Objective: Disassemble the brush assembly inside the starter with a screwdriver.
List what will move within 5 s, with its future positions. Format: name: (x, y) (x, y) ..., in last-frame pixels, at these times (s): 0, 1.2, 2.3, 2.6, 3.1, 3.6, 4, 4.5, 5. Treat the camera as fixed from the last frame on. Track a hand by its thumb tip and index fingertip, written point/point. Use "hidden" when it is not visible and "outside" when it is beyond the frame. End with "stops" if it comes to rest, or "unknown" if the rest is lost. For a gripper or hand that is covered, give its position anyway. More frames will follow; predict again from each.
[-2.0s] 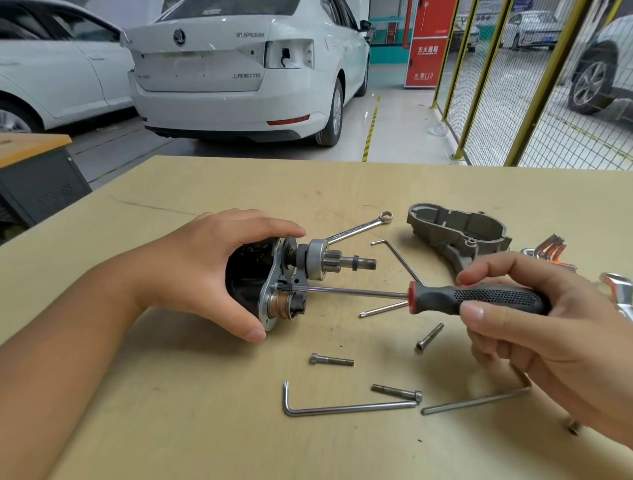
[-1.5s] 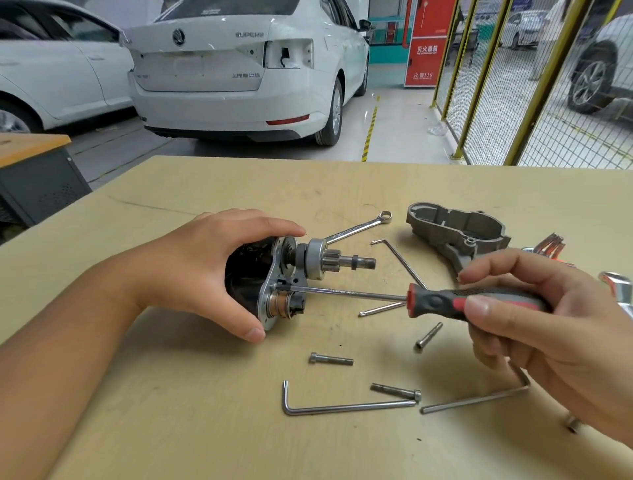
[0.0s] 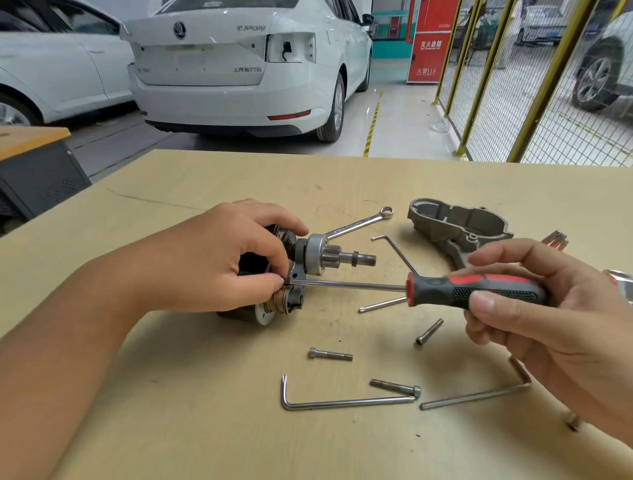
left hand: (277, 280)/(285, 286) (267, 327)/(310, 234) (257, 336)/(315, 240) (258, 335)/(316, 238) (259, 334)/(315, 238) (258, 336)/(316, 236) (262, 335)/(309, 234) (259, 336)/(306, 235) (260, 342)/(310, 226)
right hand: (487, 312)/(464, 268) (480, 354)/(452, 273) (504, 290)/(458, 271) (496, 296)/(451, 277) (506, 275)/(456, 274) (493, 307)/(455, 275) (497, 295)/(462, 284) (484, 300)/(469, 277) (480, 316)/(467, 274)

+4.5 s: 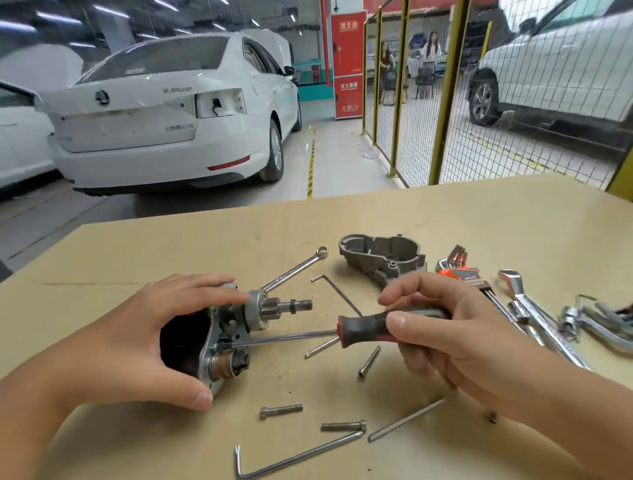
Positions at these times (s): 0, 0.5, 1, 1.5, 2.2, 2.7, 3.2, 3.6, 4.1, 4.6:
small steel socket: (493, 417) (493, 417) (500, 423) (476, 428) stops
left hand: (204, 410)/(241, 295) (205, 417)/(241, 287) (208, 409)/(243, 285) (210, 405)/(246, 282) (208, 404)/(246, 290) stops
right hand: (388, 330)/(381, 309) (389, 345)/(380, 306) (372, 323)/(373, 307) (392, 297)/(377, 279) (387, 319)/(372, 298) (397, 297)/(376, 281) (381, 301)/(380, 297) (388, 302)/(375, 307) (390, 300)/(380, 316) (394, 305)/(374, 305)

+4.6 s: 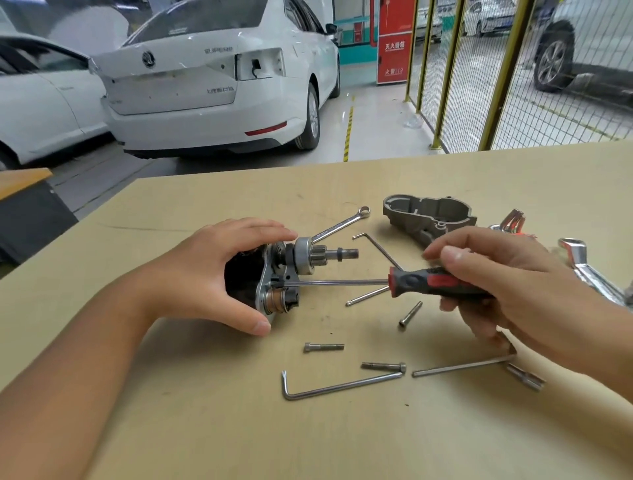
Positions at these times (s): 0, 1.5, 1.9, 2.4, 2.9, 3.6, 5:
right hand: (451, 251)/(426, 256) (450, 253)/(427, 258) (448, 255)/(425, 268) (441, 271)/(429, 257) (447, 276)/(439, 251) (442, 253)/(425, 259) (447, 291)/(436, 253)

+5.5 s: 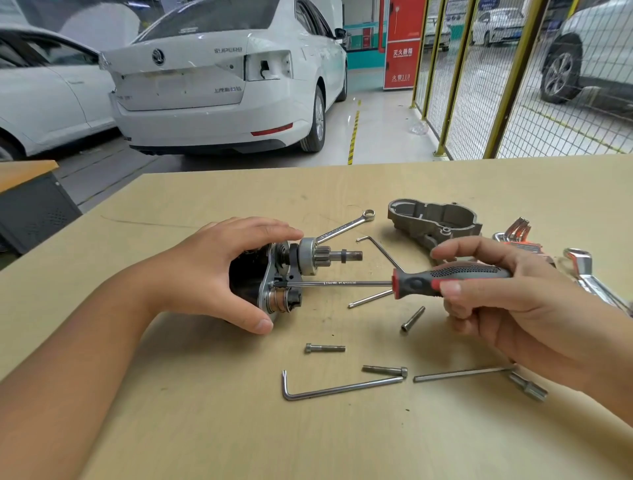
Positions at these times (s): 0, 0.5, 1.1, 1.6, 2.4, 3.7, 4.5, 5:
right hand: (436, 301)/(427, 260) (451, 262)/(426, 265) (447, 281)/(436, 265) (448, 311)/(431, 260) (442, 306)/(433, 259) (433, 283)/(425, 251) (451, 304)/(429, 251) (445, 276)/(430, 270)

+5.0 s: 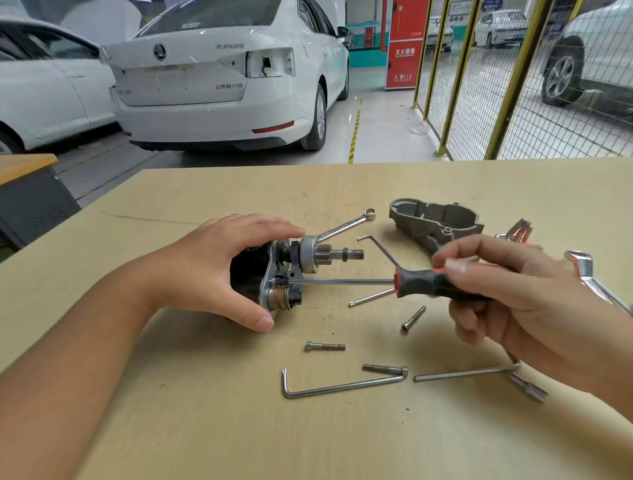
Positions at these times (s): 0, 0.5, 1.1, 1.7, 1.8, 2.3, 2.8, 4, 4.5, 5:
right hand: (448, 275)/(433, 270) (450, 264)/(427, 278) (454, 281)/(438, 264) (445, 291)/(436, 265) (455, 257)/(435, 273) (451, 269)/(434, 279) (452, 277)/(434, 269) (452, 250)/(430, 269) (459, 249)/(435, 273) (452, 270)/(437, 272)

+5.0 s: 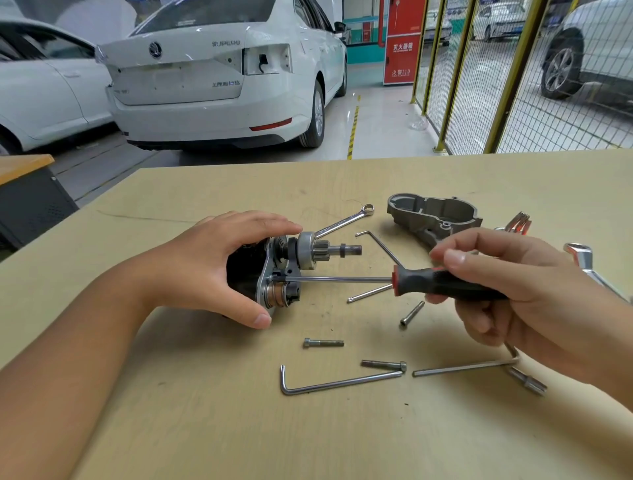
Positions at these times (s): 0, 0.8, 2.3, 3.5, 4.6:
right hand: (449, 264)/(434, 266) (449, 253)/(428, 268) (449, 284)/(439, 253) (461, 245)/(437, 258) (452, 300)/(437, 251)

